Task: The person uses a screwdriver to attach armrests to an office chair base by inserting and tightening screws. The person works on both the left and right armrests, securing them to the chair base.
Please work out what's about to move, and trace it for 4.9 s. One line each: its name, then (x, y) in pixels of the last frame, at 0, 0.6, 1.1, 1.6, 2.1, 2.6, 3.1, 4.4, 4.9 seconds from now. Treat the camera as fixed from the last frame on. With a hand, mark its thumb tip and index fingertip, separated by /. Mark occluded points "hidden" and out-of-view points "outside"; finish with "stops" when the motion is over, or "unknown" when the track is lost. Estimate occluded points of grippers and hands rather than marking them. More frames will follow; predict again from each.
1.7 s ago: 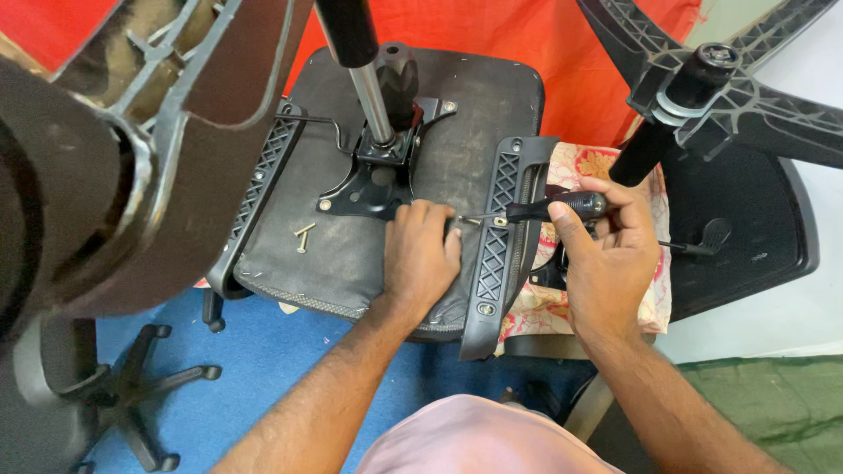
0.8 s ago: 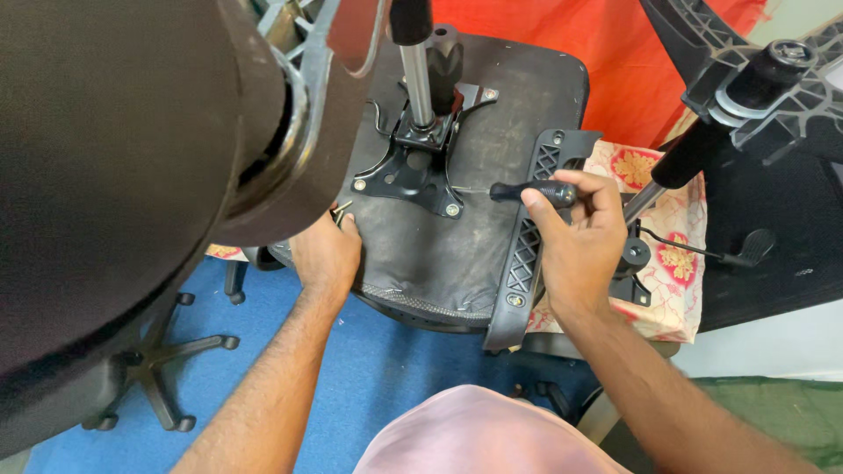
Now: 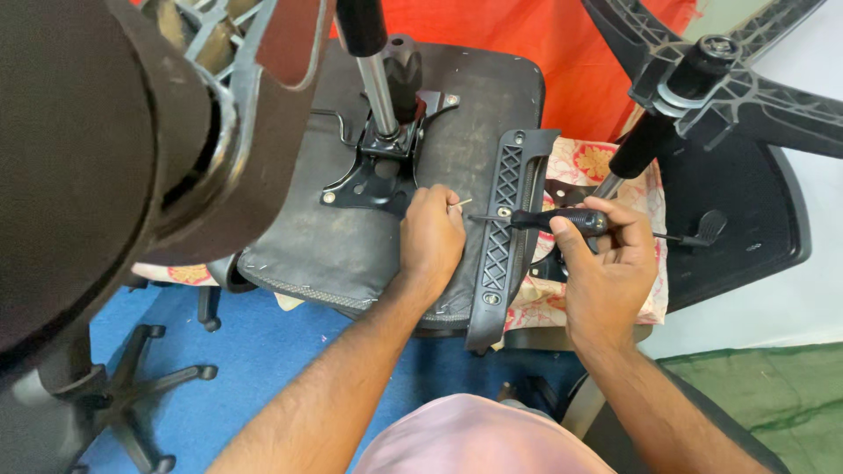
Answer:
black-handled screwdriver: (543, 220) (551, 216) (560, 212) (574, 211) (592, 200) (605, 193) (596, 192) (584, 166) (577, 188)
long silver screw: hidden hidden hidden (488, 208) (484, 203) (478, 203) (501, 206) (498, 207) (458, 224)
pair of long metal screws: (462, 203) (466, 199) (464, 204) (462, 185) (449, 193) (438, 200) (428, 206) stops
left hand: (457, 207)/(451, 202) (471, 204)/(469, 191) (467, 207)/(469, 193) (459, 201)/(465, 178) (472, 211)/(472, 203) (466, 209)/(469, 200) (488, 215)/(488, 204) (483, 211)/(486, 206) (444, 215)/(454, 186)
right hand: (555, 226)/(590, 204) (565, 219)/(598, 198) (583, 215)/(616, 195) (598, 212)/(631, 193) (624, 197)/(657, 182) (647, 189)/(679, 172) (625, 189)/(662, 156) (581, 164)/(641, 148) (599, 187)/(655, 168)

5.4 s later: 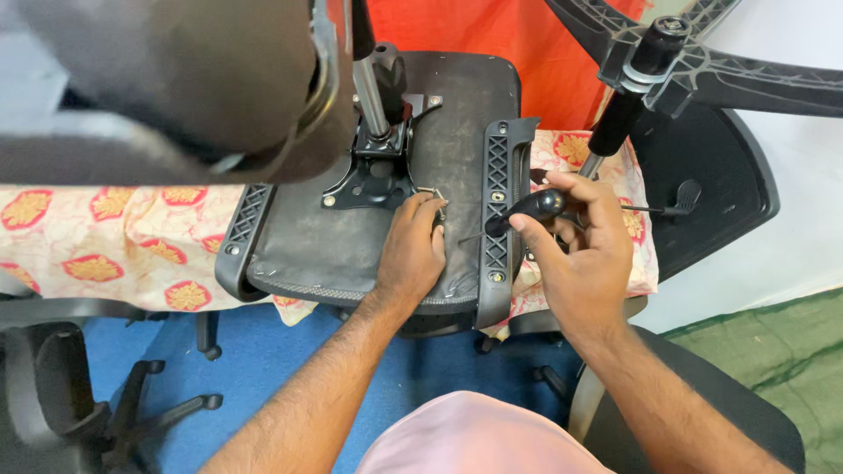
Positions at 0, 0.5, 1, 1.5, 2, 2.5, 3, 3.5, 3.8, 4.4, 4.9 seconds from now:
black-handled screwdriver: (516, 215) (412, 300) (201, 299) (115, 255) (188, 188) (228, 170) (237, 177) (212, 135) (135, 67) (72, 21) (79, 23)
long silver screw: hidden hidden hidden hidden hidden (172, 162) (182, 143) (192, 123) (125, 57) (56, 4) (83, 18)
brass-coloured screw: hidden (239, 182) (239, 182) (239, 182) (239, 182) (239, 182) (239, 182) (214, 134) (146, 67) (92, 21) (99, 20)
left hand: (441, 229)/(439, 198) (412, 312)/(408, 293) (168, 322)/(169, 307) (26, 272)/(31, 263) (105, 194)/(111, 188) (173, 160)/(177, 164) (217, 176)/(216, 180) (189, 126)/(191, 125) (122, 60)/(126, 58) (53, 6)/(57, 7) (77, 25)/(81, 25)
right hand: (516, 221)/(550, 179) (386, 304)/(390, 270) (182, 314)/(198, 293) (78, 257)/(107, 241) (168, 186)/(184, 185) (215, 175)/(225, 179) (228, 178)/(243, 179) (200, 130)/(210, 133) (128, 61)/(138, 60) (72, 17)/(79, 15) (78, 18)/(86, 17)

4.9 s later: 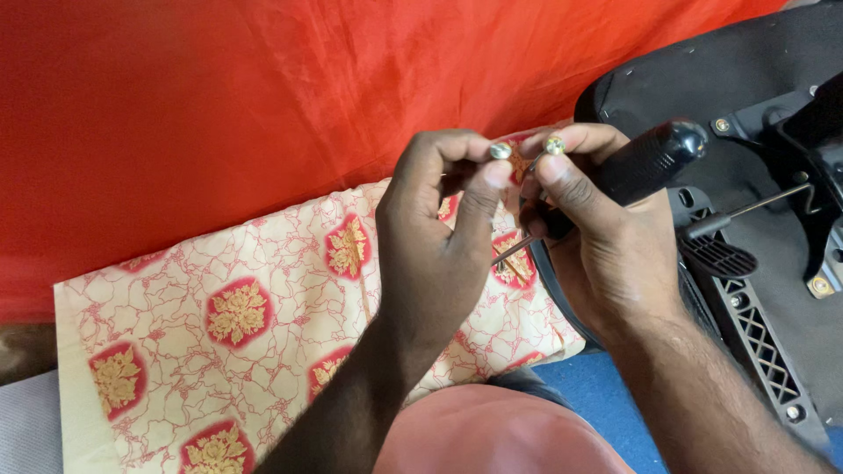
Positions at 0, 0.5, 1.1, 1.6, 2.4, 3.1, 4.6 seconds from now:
black-handled screwdriver: (609, 188) (579, 263) (487, 264) (485, 259) (494, 243) (589, 203) (607, 213)
long silver screw: (499, 151) (447, 255) hidden hidden hidden hidden hidden
brass-coloured screw: (553, 146) (543, 238) hidden hidden (466, 226) (526, 157) (563, 167)
small bunch of screws: (461, 268) (461, 268) (461, 268) (464, 269) (457, 223) (499, 160) (478, 205)
left hand: (491, 175)/(485, 169) (442, 264)/(443, 247) (460, 274)/(446, 262) (462, 277)/(451, 275) (456, 230)/(456, 221) (493, 176)/(493, 155) (479, 217)/(475, 212)
right hand: (550, 166)/(559, 155) (546, 243)/(541, 231) (468, 271)/(481, 274) (464, 271)/(475, 272) (465, 232)/(467, 230) (521, 175)/(533, 154) (559, 180)/(561, 180)

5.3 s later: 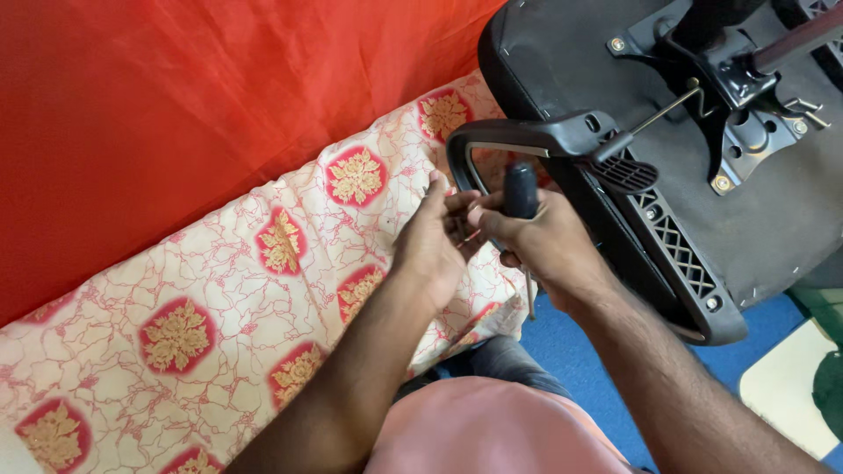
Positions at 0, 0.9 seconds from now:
black-handled screwdriver: (523, 217) outside
brass-coloured screw: (472, 211) outside
small bunch of screws: (460, 229) (782, 357)
left hand: (433, 183)/(464, 200) (815, 309)/(820, 309)
right hand: (473, 214)/(474, 210) outside

